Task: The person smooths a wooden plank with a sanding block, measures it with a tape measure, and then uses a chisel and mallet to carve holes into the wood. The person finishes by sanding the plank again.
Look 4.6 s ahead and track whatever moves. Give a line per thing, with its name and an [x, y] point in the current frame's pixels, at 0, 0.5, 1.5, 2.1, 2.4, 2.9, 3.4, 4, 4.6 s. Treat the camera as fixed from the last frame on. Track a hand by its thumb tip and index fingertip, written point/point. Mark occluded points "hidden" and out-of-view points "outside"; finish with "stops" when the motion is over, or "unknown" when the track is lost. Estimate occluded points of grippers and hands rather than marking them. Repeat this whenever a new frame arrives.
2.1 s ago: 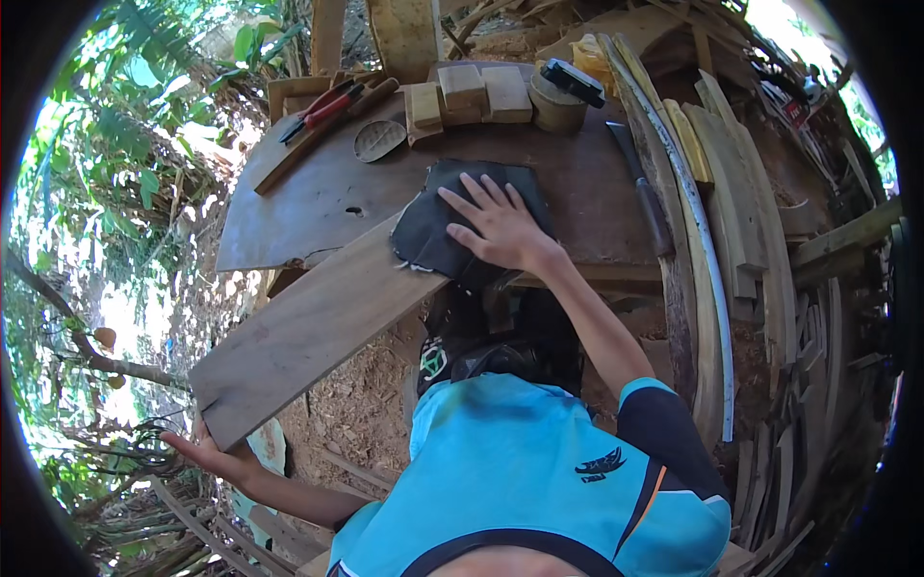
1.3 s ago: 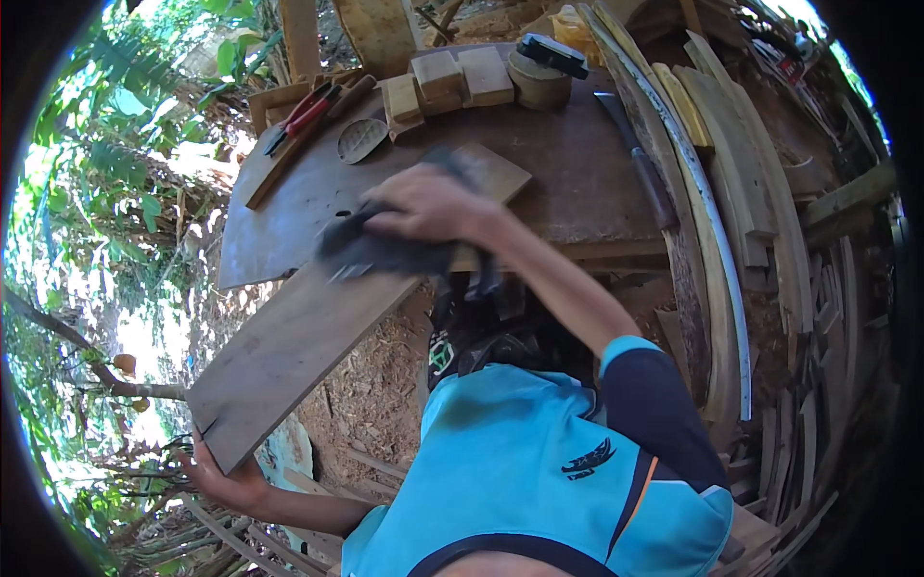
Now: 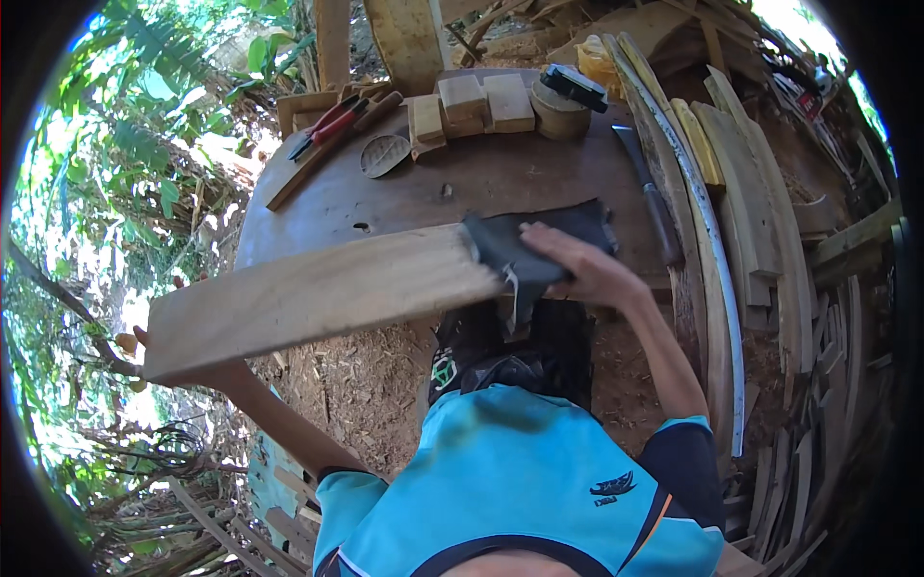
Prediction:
flat wooden plank: [368, 284] [359, 329] [371, 336] [367, 336] [423, 284] [372, 341] [520, 304] [422, 292] [376, 345]
dark grey sanding sheet: [534, 248] [549, 259] [469, 305] [468, 297] [357, 345] [544, 247] [351, 403] [320, 374] [523, 260]
left hand: [158, 349]/[146, 318] [173, 495]/[121, 404] [187, 468]/[141, 411] [184, 473]/[138, 410] [189, 506]/[134, 439] [206, 514]/[134, 449] [186, 539]/[137, 487] [177, 425]/[187, 425] [205, 433]/[208, 426]
right hand: [544, 286]/[524, 238] [459, 272]/[446, 223] [398, 196]/[397, 161] [468, 298]/[457, 243] [369, 393]/[330, 324] [535, 221]/[531, 195] [323, 444]/[364, 367] [355, 456]/[331, 375] [486, 256]/[469, 217]

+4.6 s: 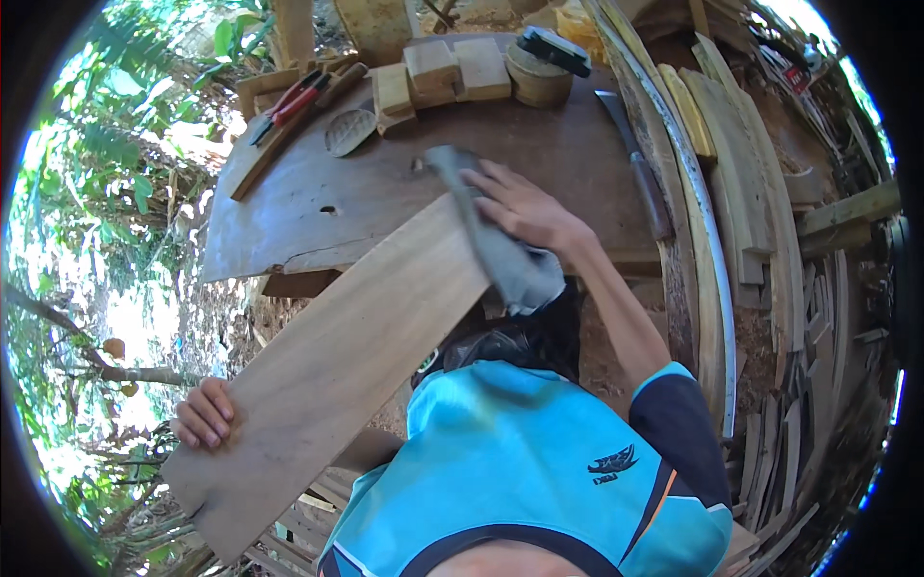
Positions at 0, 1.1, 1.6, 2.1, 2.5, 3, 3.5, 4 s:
flat wooden plank: [346, 346] [364, 287] [390, 301] [295, 252] [424, 212] [446, 216] stops
dark grey sanding sheet: [498, 238] [275, 440] [320, 456] [417, 227] [425, 170] [442, 170] [460, 168] [482, 89]
left hand: [190, 458]/[190, 451] [145, 451]/[140, 442] [108, 422]/[118, 431] [147, 293]/[157, 251] [303, 253]/[320, 248] [331, 234]/[350, 265] [399, 226]/[390, 240] [505, 181]/[499, 157]
right hand: [457, 237]/[437, 196] [295, 455]/[222, 392] [365, 483]/[271, 421] [456, 265]/[438, 213] [441, 156]/[459, 142] [467, 175]/[475, 155] [487, 166]/[485, 138] [507, 92]/[537, 39]

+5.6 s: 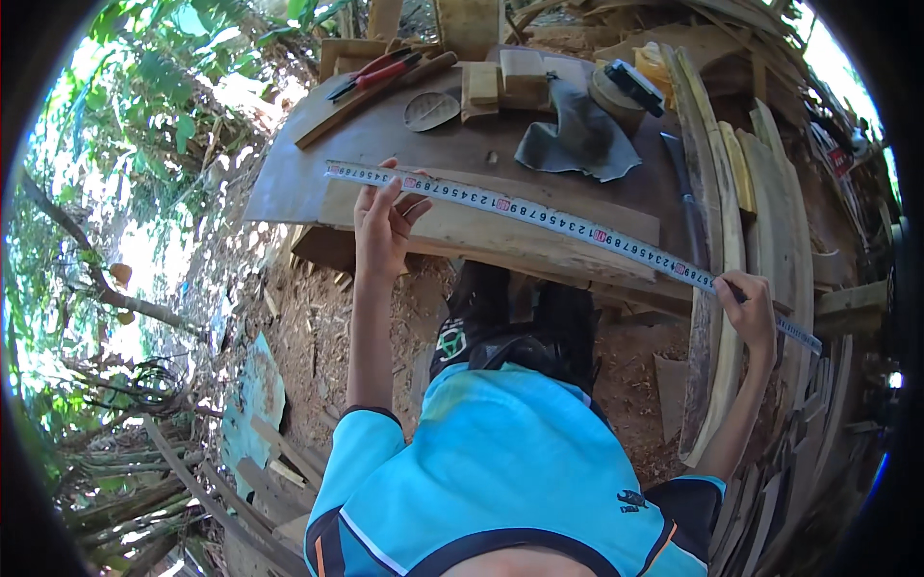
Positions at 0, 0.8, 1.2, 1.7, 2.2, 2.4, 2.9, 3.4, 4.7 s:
metal measuring tape strip: [556, 222] [708, 167] [561, 249] [530, 250] [522, 244] [520, 239] [513, 240] [515, 242] [553, 261]
left hand: [390, 180]/[396, 161] [432, 241]/[448, 223] [386, 219]/[393, 200] [317, 228]/[321, 226] [314, 213]/[312, 215] [314, 213]/[313, 217] [315, 213]/[313, 214] [316, 214]/[313, 215] [303, 215]/[298, 216]
right hand: [719, 280]/[723, 286] [878, 214]/[876, 175] [668, 256]/[663, 241] [733, 270]/[727, 247] [643, 245]/[644, 236] [644, 236]/[642, 231] [643, 235]/[640, 233] [641, 238]/[638, 236] [659, 278]/[663, 275]

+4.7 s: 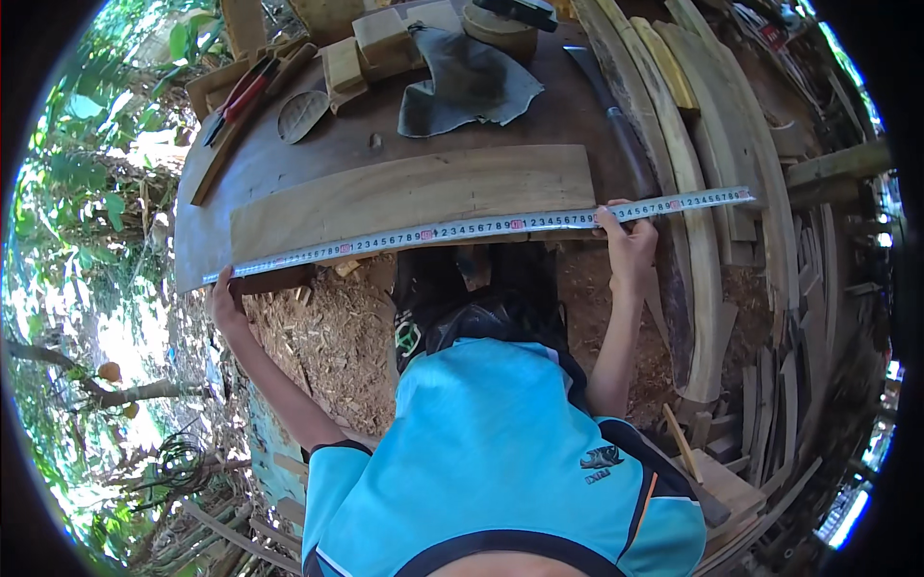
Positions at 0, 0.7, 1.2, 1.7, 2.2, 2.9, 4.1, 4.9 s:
metal measuring tape strip: [476, 228] [479, 231] [440, 202] [435, 167] [432, 169] [473, 168] stops
left hand: [227, 267]/[224, 268] [227, 266]/[223, 267] [218, 241]/[219, 242] [233, 214]/[235, 220] [235, 217]/[235, 221] [227, 218]/[226, 225] stops
right hand: [603, 209]/[606, 203] [606, 211]/[606, 208] [607, 173]/[613, 167] [597, 143]/[603, 144] [602, 143]/[605, 145] [598, 150]/[602, 148] stops

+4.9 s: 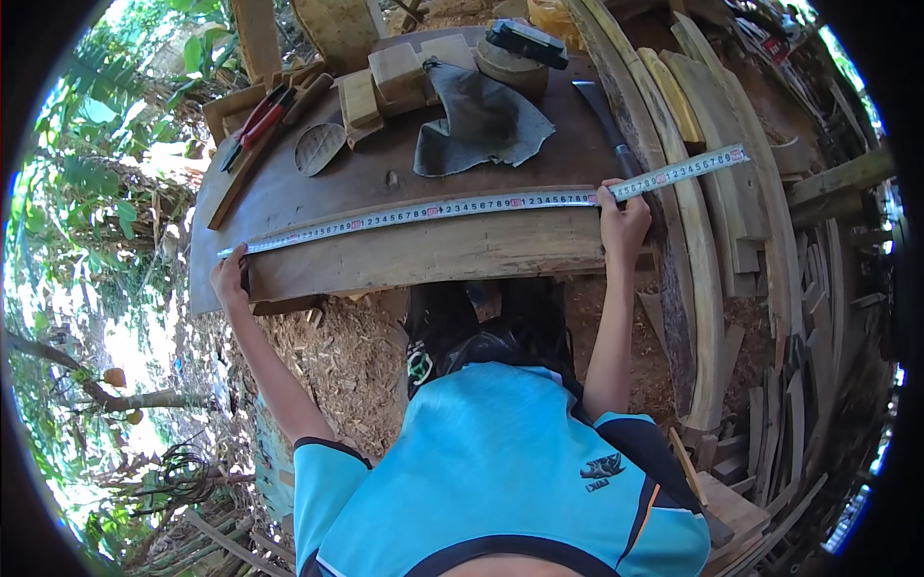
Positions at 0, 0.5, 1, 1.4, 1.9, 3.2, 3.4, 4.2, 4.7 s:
metal measuring tape strip: [484, 205] [487, 204] [518, 203] [482, 353] [442, 406] [430, 431] [437, 427] [439, 421] [432, 429]
left hand: [242, 244]/[239, 248] [242, 243]/[240, 247] [222, 248]/[222, 247] [276, 203]/[274, 201] [396, 167]/[395, 161] [398, 186]/[394, 186] stops
right hand: [607, 188]/[607, 185] [606, 188]/[607, 185] [615, 202]/[617, 193] [667, 317]/[669, 301] [609, 243]/[586, 258] [596, 247]/[574, 267] unknown

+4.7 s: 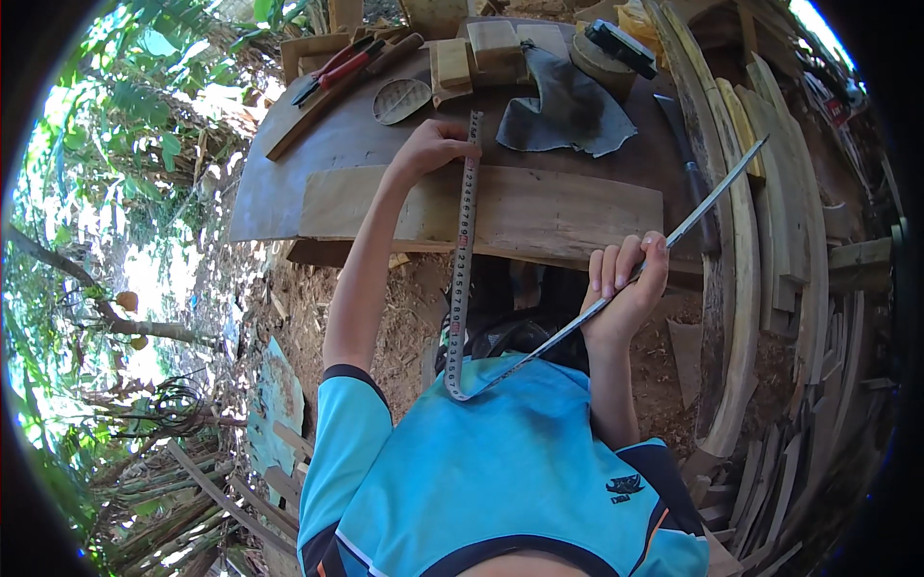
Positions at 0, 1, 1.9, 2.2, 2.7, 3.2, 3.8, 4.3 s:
metal measuring tape strip: [463, 398] [466, 400] [490, 378] [697, 320] [736, 350] [744, 289] [682, 248] [678, 241]
left hand: [477, 151]/[471, 154] [479, 152]/[471, 155] [419, 123]/[416, 115] [343, 105]/[357, 103] [328, 101]/[356, 102] outside outside outside
right hand: [663, 236]/[644, 253] [633, 232]/[632, 245] [725, 259]/[711, 241] [804, 406]/[803, 387] [780, 415]/[792, 408] [739, 330]/[738, 332] [677, 293]/[684, 294] [671, 331]/[670, 313]

